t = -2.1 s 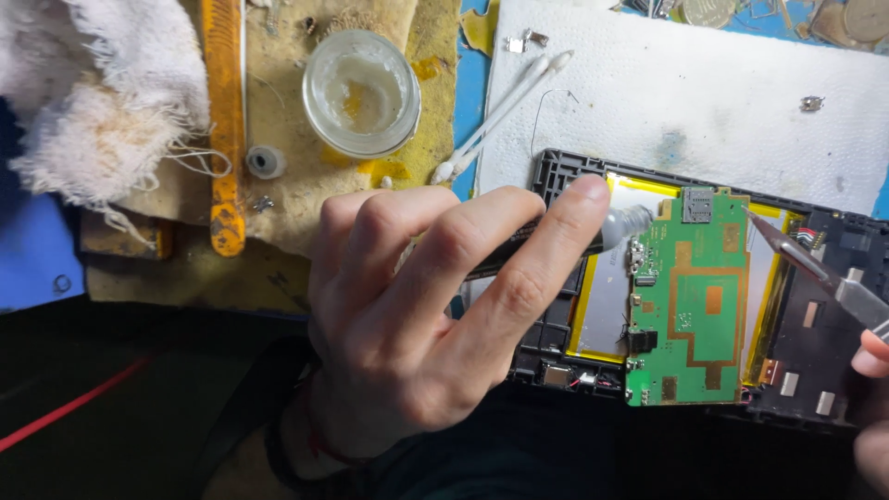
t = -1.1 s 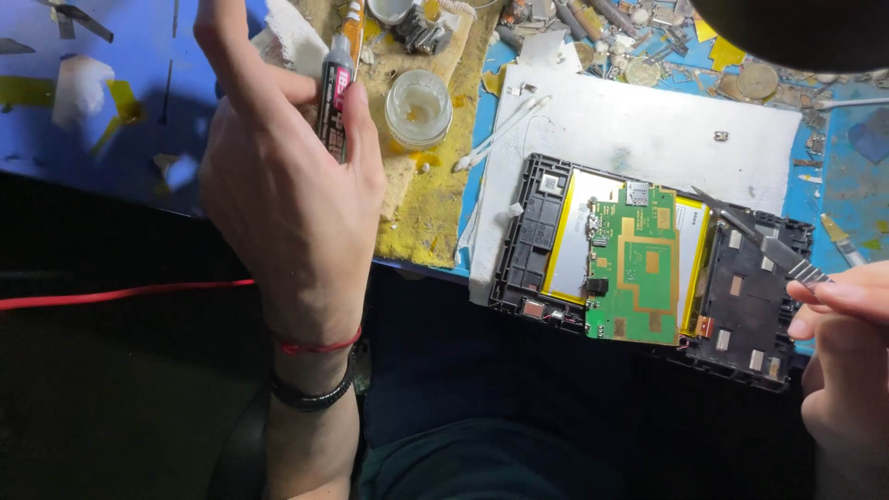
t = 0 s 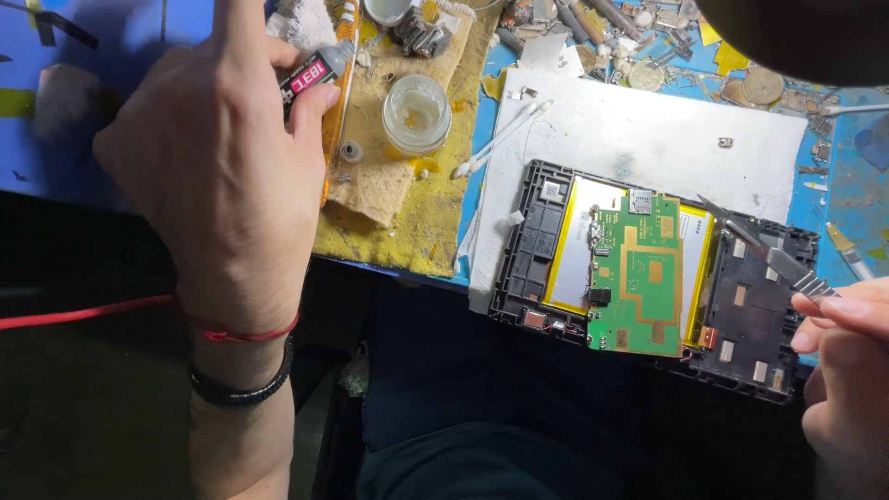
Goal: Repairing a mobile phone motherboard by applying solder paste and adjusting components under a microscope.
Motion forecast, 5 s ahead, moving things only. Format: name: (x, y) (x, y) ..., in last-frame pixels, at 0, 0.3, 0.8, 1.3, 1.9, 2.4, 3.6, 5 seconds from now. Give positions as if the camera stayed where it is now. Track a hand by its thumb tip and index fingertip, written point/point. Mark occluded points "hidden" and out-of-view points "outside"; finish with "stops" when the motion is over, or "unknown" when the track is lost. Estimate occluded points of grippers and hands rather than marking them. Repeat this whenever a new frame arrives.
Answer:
black solder paste tube: (303, 81) (336, 151) stops
metal scalpel: (792, 271) (827, 263) outside outside (836, 216) (801, 186) (675, 173) (675, 173)
left hand: (330, 89)/(271, 42) (303, 198)/(263, 159) (392, 342)/(405, 318) (407, 428)/(428, 378) (392, 389)/(399, 335) (431, 375)/(443, 337) (574, 354)/(580, 178) (581, 369)/(591, 191)
right hand: (853, 325)/(829, 307) outside/(864, 304) outside outside (840, 224)/(836, 205) (812, 177)/(810, 165) unknown

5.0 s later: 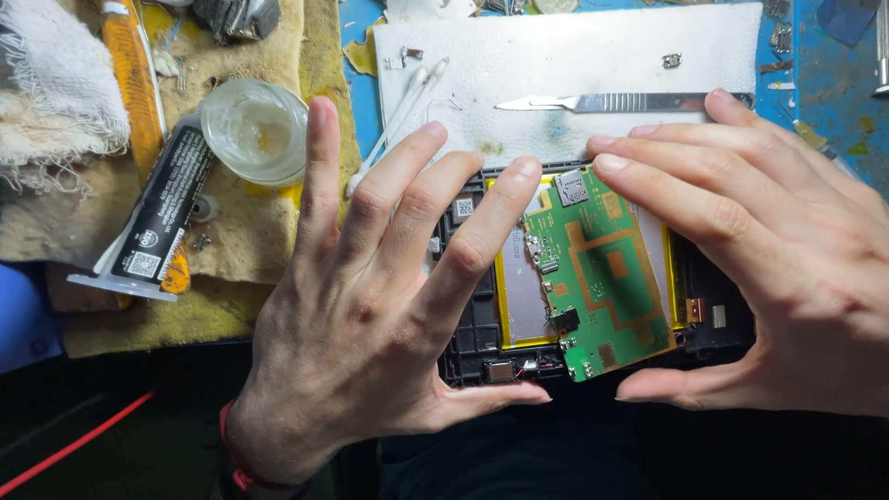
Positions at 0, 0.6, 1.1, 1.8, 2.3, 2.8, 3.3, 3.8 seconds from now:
green phone motherboard: (600, 274) (597, 274) (597, 269) (595, 270) (593, 271) (588, 268) (575, 258) (580, 257)
left hand: (569, 414)/(526, 176) (574, 411)/(527, 175) (572, 381)/(519, 167) (582, 404)/(524, 168) (581, 412)/(530, 171) (585, 408)/(528, 162) (563, 402)/(514, 155) (550, 383)/(519, 175)
right hand: (607, 399)/(613, 161) (605, 376)/(620, 164) (575, 360)/(642, 158) (587, 374)/(628, 171) (588, 375)/(636, 164) (593, 388)/(654, 144) (630, 405)/(639, 152) (623, 392)/(626, 173)

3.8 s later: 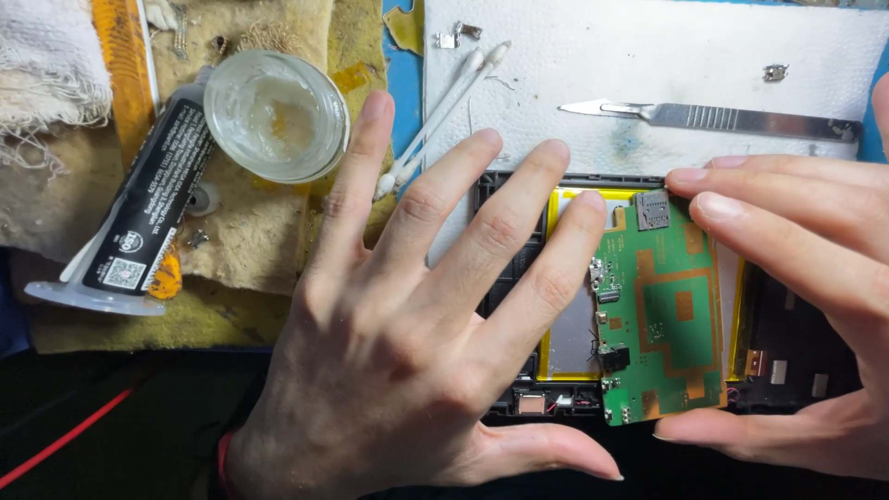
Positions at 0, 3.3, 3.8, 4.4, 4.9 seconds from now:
green phone motherboard: (660, 308) (657, 306) (661, 305) (689, 312) (700, 320)
left hand: (633, 489)/(594, 196) (639, 420)/(609, 192) (628, 420)/(608, 192) (643, 433)/(637, 203) (660, 432)/(649, 206)

